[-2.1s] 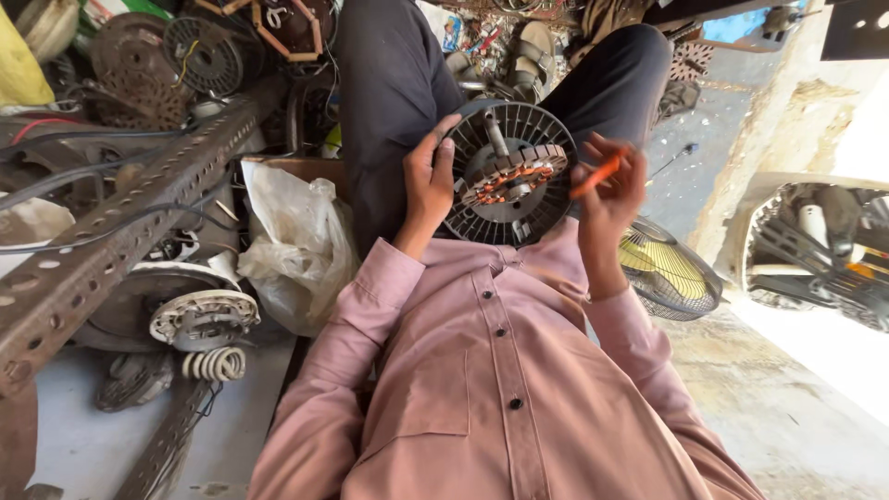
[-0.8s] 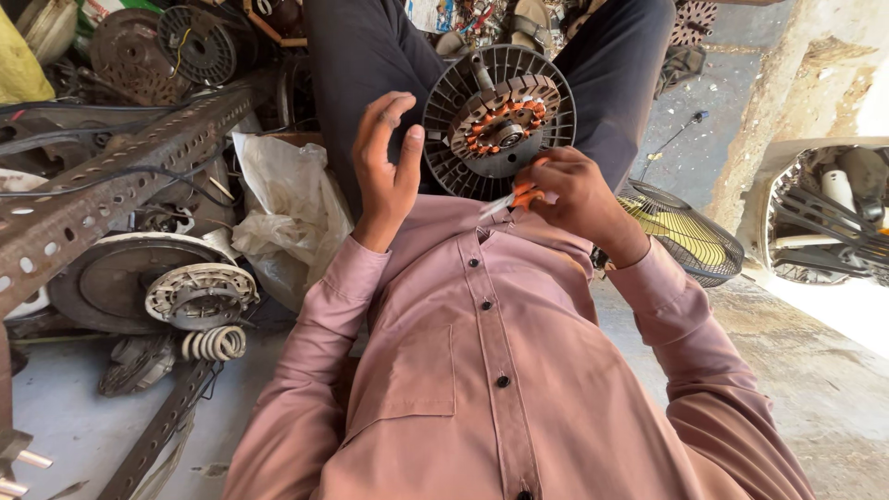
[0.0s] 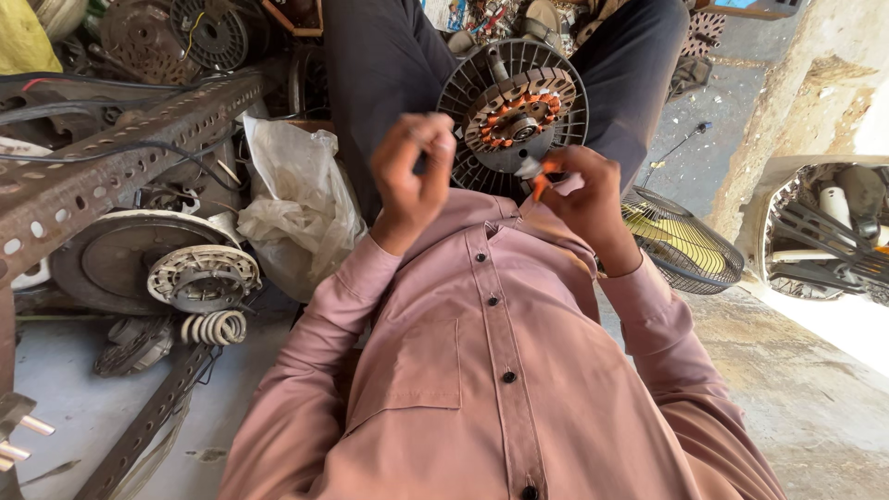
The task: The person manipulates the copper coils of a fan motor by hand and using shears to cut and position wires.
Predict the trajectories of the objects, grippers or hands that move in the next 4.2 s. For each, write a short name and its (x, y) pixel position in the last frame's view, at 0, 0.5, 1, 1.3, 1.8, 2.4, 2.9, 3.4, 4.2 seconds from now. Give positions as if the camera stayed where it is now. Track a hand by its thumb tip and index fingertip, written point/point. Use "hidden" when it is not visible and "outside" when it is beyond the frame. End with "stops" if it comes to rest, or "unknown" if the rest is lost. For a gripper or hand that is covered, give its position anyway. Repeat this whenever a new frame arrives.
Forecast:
orange-handled scissors: (539, 178) (570, 167) (565, 173) (568, 182) (540, 235) (545, 238) (553, 234) (539, 231) (544, 235)
left hand: (449, 132)/(451, 122) (533, 178)/(533, 171) (528, 186)/(531, 176) (531, 175)/(528, 183) (534, 182)/(528, 186) (533, 185)/(528, 191) (526, 178)/(529, 178) (528, 178)/(529, 181) (533, 177)/(529, 193)
right hand: (536, 186)/(545, 163) (546, 180)/(565, 160) (538, 187)/(558, 168) (539, 195)/(560, 176) (523, 271)/(525, 239) (533, 275)/(533, 241) (535, 268)/(542, 244) (525, 266)/(528, 232) (538, 263)/(543, 250)

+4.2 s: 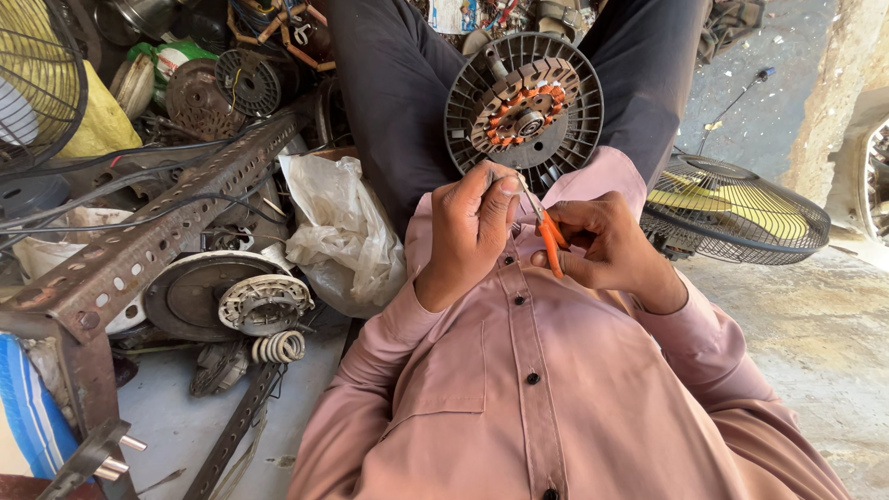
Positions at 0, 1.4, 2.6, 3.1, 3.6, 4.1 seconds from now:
orange-handled scissors: (546, 228) (542, 221) (595, 162) (533, 174) (569, 182) (586, 235)
left hand: (512, 174)/(515, 190) (509, 181)/(511, 203) (486, 162)/(486, 173) (455, 138)/(449, 140) (502, 175)/(495, 172) (491, 223)/(488, 209)
right hand: (543, 257)/(548, 243) (537, 253)/(543, 231) (567, 197)/(580, 180) (552, 185)/(545, 158) (558, 205)/(567, 189) (584, 254)/(565, 232)

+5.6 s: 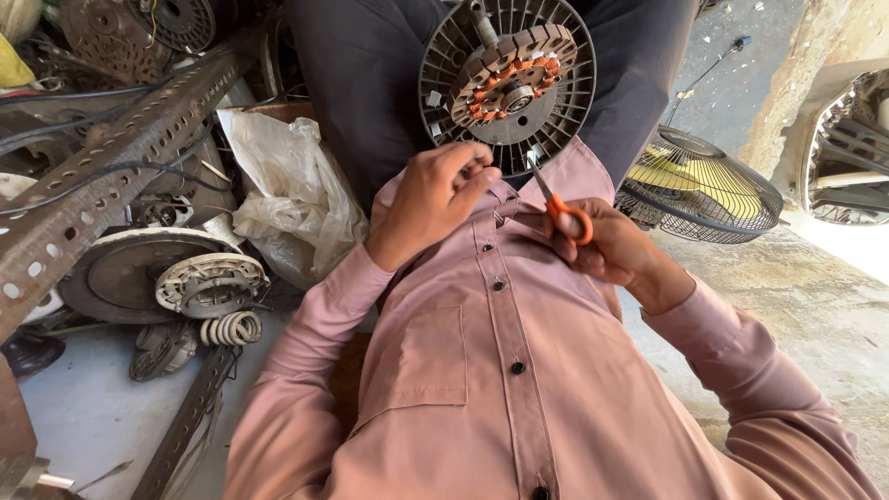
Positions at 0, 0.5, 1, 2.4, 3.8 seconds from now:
orange-handled scissors: (556, 206) (559, 238) (587, 163) (536, 215) (552, 204)
left hand: (499, 170)/(488, 160) (523, 175)/(521, 190) (524, 173)/(523, 173) (511, 177)/(509, 186) (513, 186)/(514, 205)
right hand: (567, 214)/(551, 231) (564, 276)/(557, 255) (544, 185)/(566, 153) (524, 252)/(534, 220) (559, 228)/(564, 212)

